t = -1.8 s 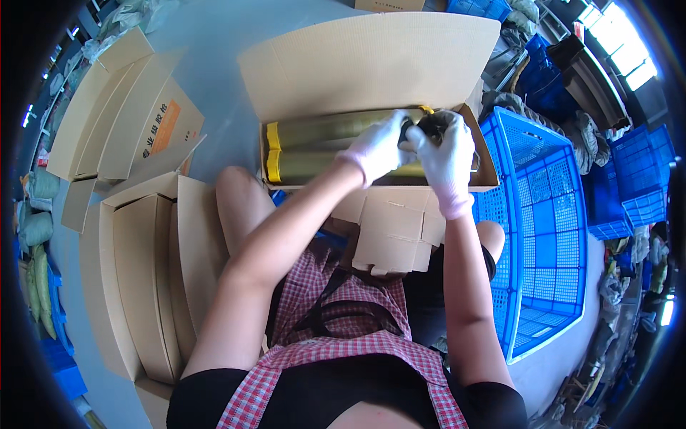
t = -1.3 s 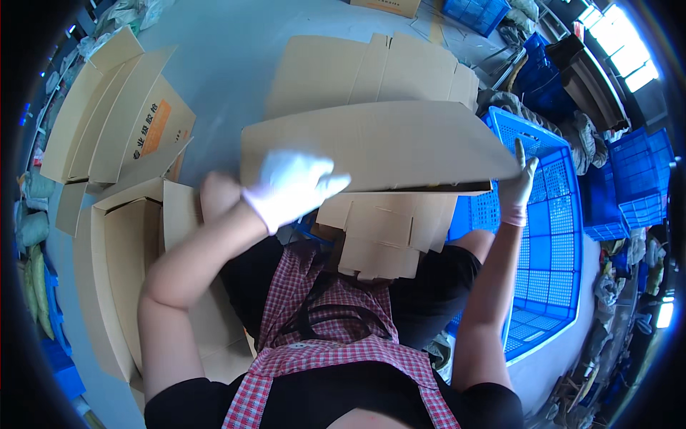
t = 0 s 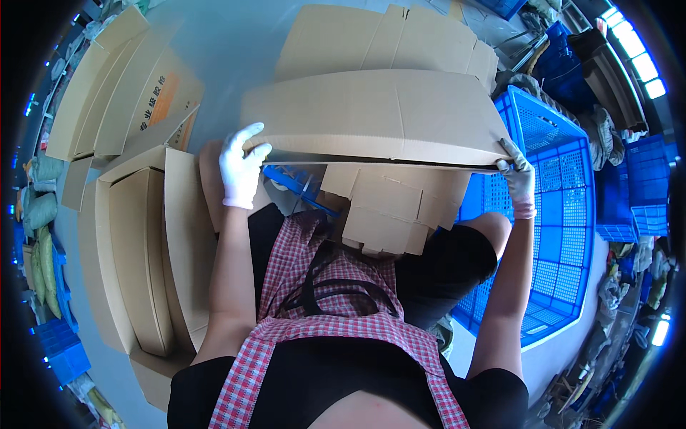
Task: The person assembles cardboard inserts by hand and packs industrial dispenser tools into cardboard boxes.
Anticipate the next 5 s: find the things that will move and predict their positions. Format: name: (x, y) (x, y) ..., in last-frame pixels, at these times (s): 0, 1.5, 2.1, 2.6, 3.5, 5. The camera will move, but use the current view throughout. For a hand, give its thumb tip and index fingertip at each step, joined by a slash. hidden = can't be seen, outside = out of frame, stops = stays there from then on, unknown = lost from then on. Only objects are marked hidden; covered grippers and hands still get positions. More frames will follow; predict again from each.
long cardboard box with dispenser tools: (375, 123) (362, 120) (371, 102) (135, 254) (168, 274) (163, 261)
left hand: (267, 149)/(260, 130) (308, 148)/(305, 147) (323, 110)/(298, 91) (67, 223)/(89, 193) (140, 263)/(158, 263) (184, 201)/(175, 173)
right hand: (498, 160)/(502, 144) (406, 150)/(408, 139) (435, 86)/(428, 83) (185, 255)/(179, 135) (195, 317)/(153, 290) (320, 161)/(330, 123)

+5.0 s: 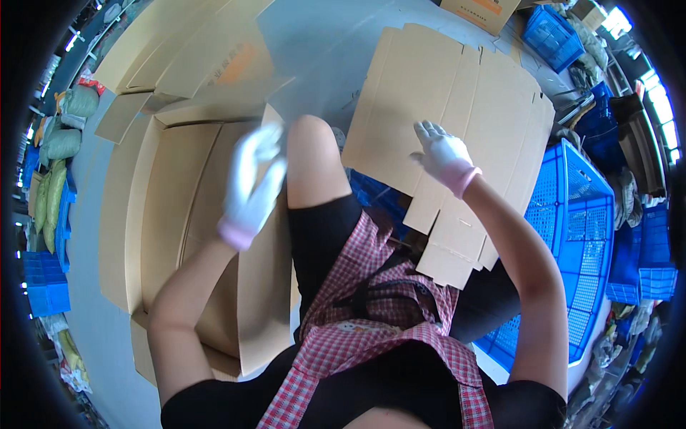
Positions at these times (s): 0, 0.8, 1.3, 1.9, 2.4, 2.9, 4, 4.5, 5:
foldable cardboard box blank: (456, 139) (472, 144) (483, 157) (494, 174) (495, 166) (458, 154) (484, 155) (480, 175) (481, 172)
left hand: (273, 164)/(271, 132) (412, 127)/(411, 126) (421, 190)/(442, 193) (428, 214)/(459, 200) (438, 219)/(432, 204) (281, 82)/(294, 60) (413, 161)/(430, 145) (408, 194)/(409, 190) (413, 193)/(419, 189)
right hand: (403, 167)/(416, 135) (517, 185)/(513, 176) (466, 210)/(472, 194) (472, 246)/(480, 221) (455, 227)/(460, 216) (546, 141)/(547, 128) (508, 216)/(506, 200) (505, 243)/(501, 233) (488, 252)/(497, 215)

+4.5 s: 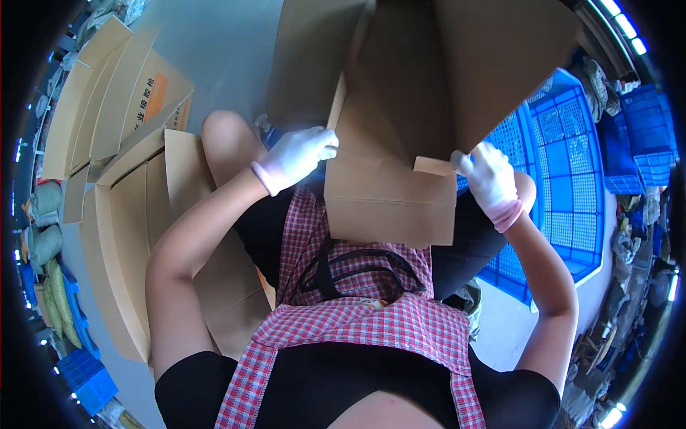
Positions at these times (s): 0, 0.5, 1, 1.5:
foldable cardboard box blank: (402, 102) (405, 98) (415, 75) (416, 70)
left hand: (332, 151)/(332, 146) (341, 147)/(346, 141) (358, 140)/(358, 120) (403, 145)/(420, 131)
right hand: (465, 166)/(456, 156) (454, 181)/(445, 139) (450, 140)/(451, 127) (442, 121)/(454, 115)

